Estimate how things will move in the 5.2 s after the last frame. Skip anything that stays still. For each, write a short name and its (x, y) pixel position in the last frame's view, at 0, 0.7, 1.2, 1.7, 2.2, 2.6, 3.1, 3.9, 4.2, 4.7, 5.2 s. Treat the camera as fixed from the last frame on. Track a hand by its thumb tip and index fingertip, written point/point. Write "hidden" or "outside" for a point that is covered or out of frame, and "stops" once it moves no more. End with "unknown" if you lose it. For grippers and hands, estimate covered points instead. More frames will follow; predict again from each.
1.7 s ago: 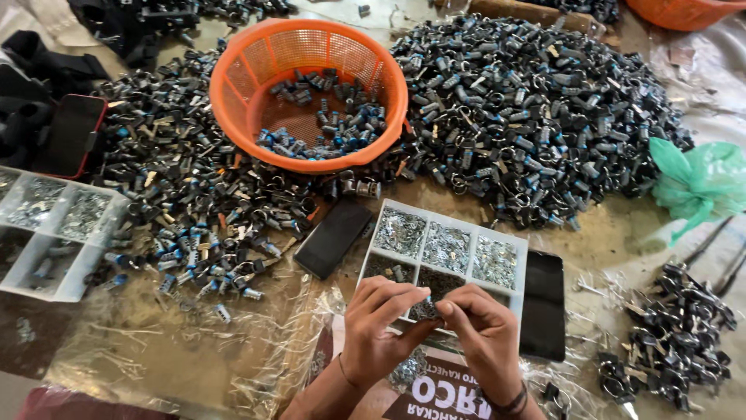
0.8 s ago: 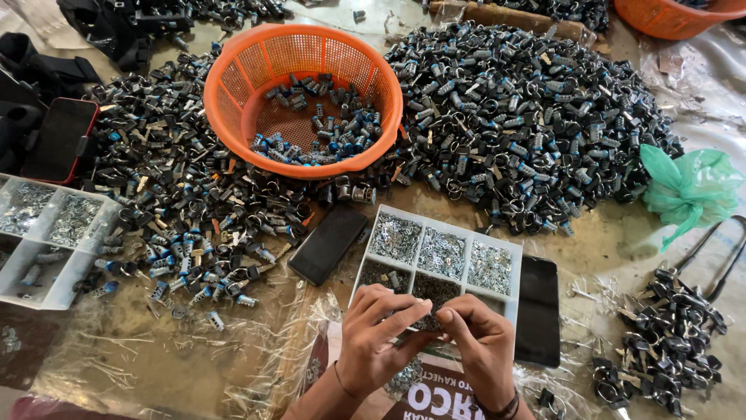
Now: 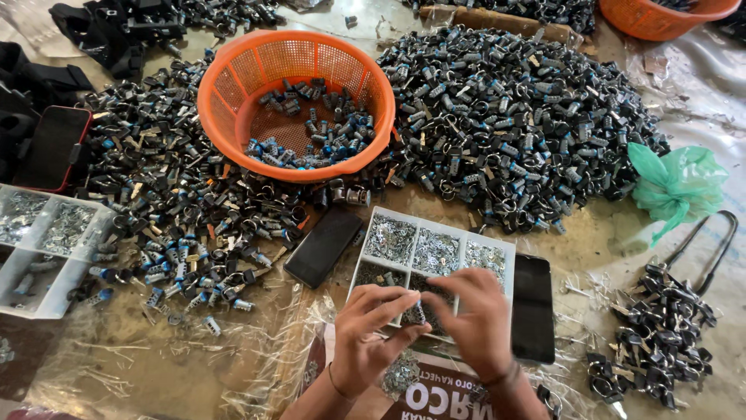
right hand: (431, 302)/(435, 290) (431, 323)/(429, 315) (431, 326)/(436, 323) (444, 294)/(447, 285) (431, 314)/(428, 309) (434, 323)/(432, 317) (444, 317)/(444, 305) (429, 295)/(431, 286) (430, 297)/(432, 288) (430, 294)/(433, 287) (438, 300)/(440, 293)

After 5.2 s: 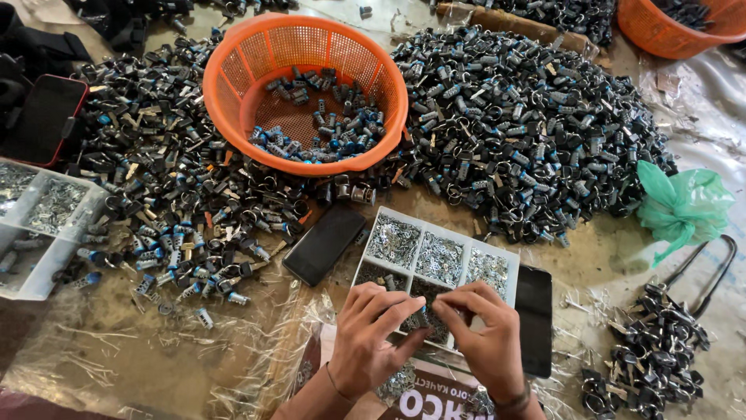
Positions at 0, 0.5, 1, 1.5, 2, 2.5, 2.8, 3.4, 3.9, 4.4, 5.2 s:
small metal lock cylinder with blue end: (422, 316) (420, 319) (421, 317) (423, 308) (426, 304) (423, 318) (411, 319) (385, 303) (378, 298) (357, 374) outside
left hand: (425, 327)/(418, 299) (420, 325)/(419, 303) (419, 324)/(422, 303) (422, 314)/(423, 289) (429, 318)/(420, 290) (428, 331)/(418, 304) (416, 333)/(406, 305) (393, 311)/(380, 289) (388, 304)/(372, 285) (372, 387)/(345, 361) outside
right hand: (439, 307)/(440, 300) (433, 320)/(433, 311) (428, 317)/(431, 311) (429, 308)/(430, 300) (440, 298)/(445, 297) (429, 329)/(427, 308) (439, 414)/(448, 385) outside/(387, 412) outside outside outside

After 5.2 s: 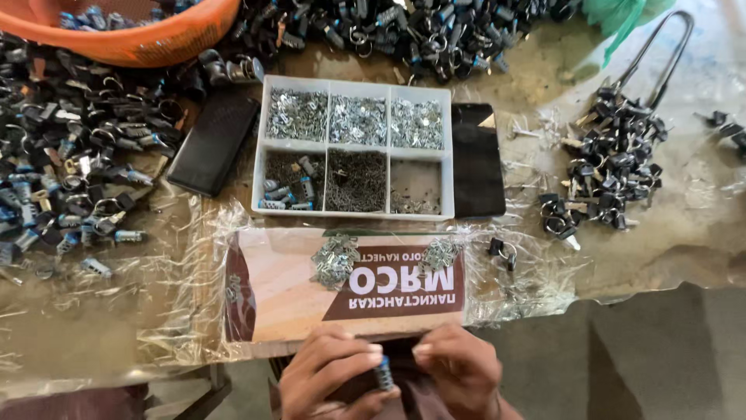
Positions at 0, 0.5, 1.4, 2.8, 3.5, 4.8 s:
small metal lock cylinder with blue end: (384, 373) (418, 384) (326, 361) (392, 361) (404, 366) (392, 365)
left hand: (396, 397)/(372, 356) (421, 404)/(413, 360) (342, 381)/(316, 342) (395, 383)/(384, 342) (409, 384)/(399, 348) (398, 385)/(384, 347)
right hand: (419, 348)/(426, 338) (431, 368)/(446, 358) (350, 351)/(344, 324) (419, 365)/(428, 356) (417, 367)/(413, 351) (407, 364)/(419, 361)

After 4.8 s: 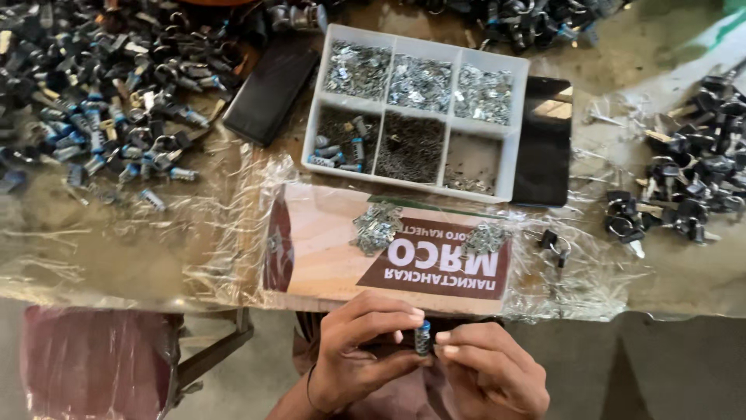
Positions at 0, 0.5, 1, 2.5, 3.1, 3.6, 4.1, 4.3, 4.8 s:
small metal lock cylinder with blue end: (422, 338) (421, 337) (402, 332) (409, 335) (414, 341) (422, 344) stops
left hand: (425, 358)/(417, 319) (423, 354)/(417, 320) (403, 348)/(393, 316) (410, 351)/(406, 317) (416, 359)/(409, 322) (423, 363)/(420, 326) stops
right hand: (436, 340)/(451, 339) (429, 348)/(441, 340) (420, 327)/(427, 321) (430, 333)/(435, 327) (426, 342)/(435, 338) (435, 347)/(444, 344) (432, 348)/(442, 341) stops

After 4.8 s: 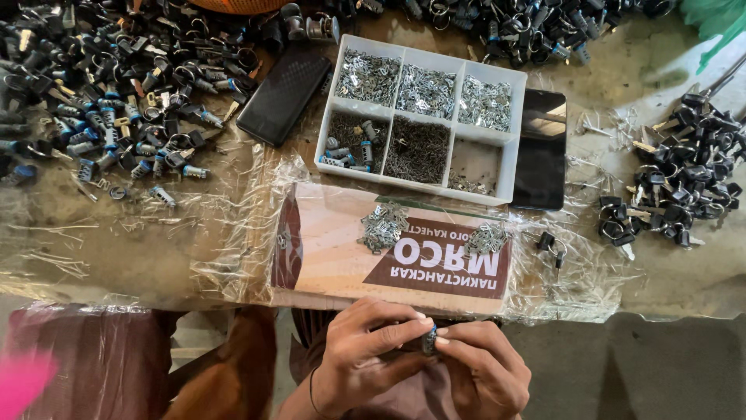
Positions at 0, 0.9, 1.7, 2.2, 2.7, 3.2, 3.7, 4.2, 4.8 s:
small metal lock cylinder with blue end: (429, 341) (338, 318) (376, 329) (422, 335) (431, 343) (364, 316) (374, 313) (422, 332) (424, 335)
left hand: (428, 359)/(427, 321) (346, 343)/(325, 305) (382, 351)/(365, 310) (428, 356)/(414, 312) (437, 364)/(425, 324) (374, 334)/(354, 300) (382, 329)/(365, 298) (426, 352)/(414, 311) (430, 358)/(419, 314)
right hand: (436, 342)/(442, 335) (370, 306)/(372, 281) (412, 343)/(412, 342) (457, 337)/(466, 334) (439, 350)/(447, 340) (401, 290)/(411, 257) (422, 314)/(413, 302) (437, 339)/(449, 331) (431, 341)/(443, 334)

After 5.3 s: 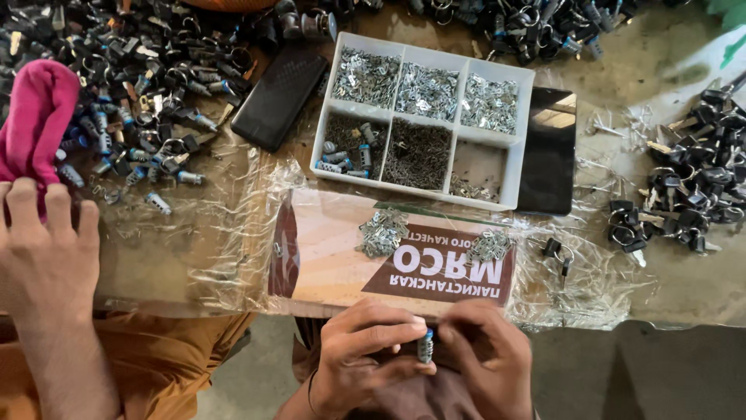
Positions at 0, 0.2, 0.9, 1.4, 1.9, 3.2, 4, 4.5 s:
small metal lock cylinder with blue end: (425, 345) (418, 332) (429, 346) (413, 342) (412, 343) (408, 320) (403, 334) (405, 325)
black-headed keys on a ring: (557, 252) (557, 252) (557, 252) (557, 252) (557, 252) (475, 327) (430, 334) (434, 327)
left hand: (432, 373)/(421, 329) (424, 356)/(412, 315) (424, 366)/(421, 324) (415, 362)/(405, 321) (418, 364)/(402, 325) (401, 327)/(409, 314) (406, 343)/(395, 330) (391, 334)/(386, 316)
right hand: (447, 329)/(453, 316) (452, 306)/(478, 274) (471, 364)/(470, 351) (443, 356)/(452, 345) (434, 356)/(434, 341) (469, 339)/(478, 318) (419, 343)/(417, 323) (433, 330)/(429, 317)

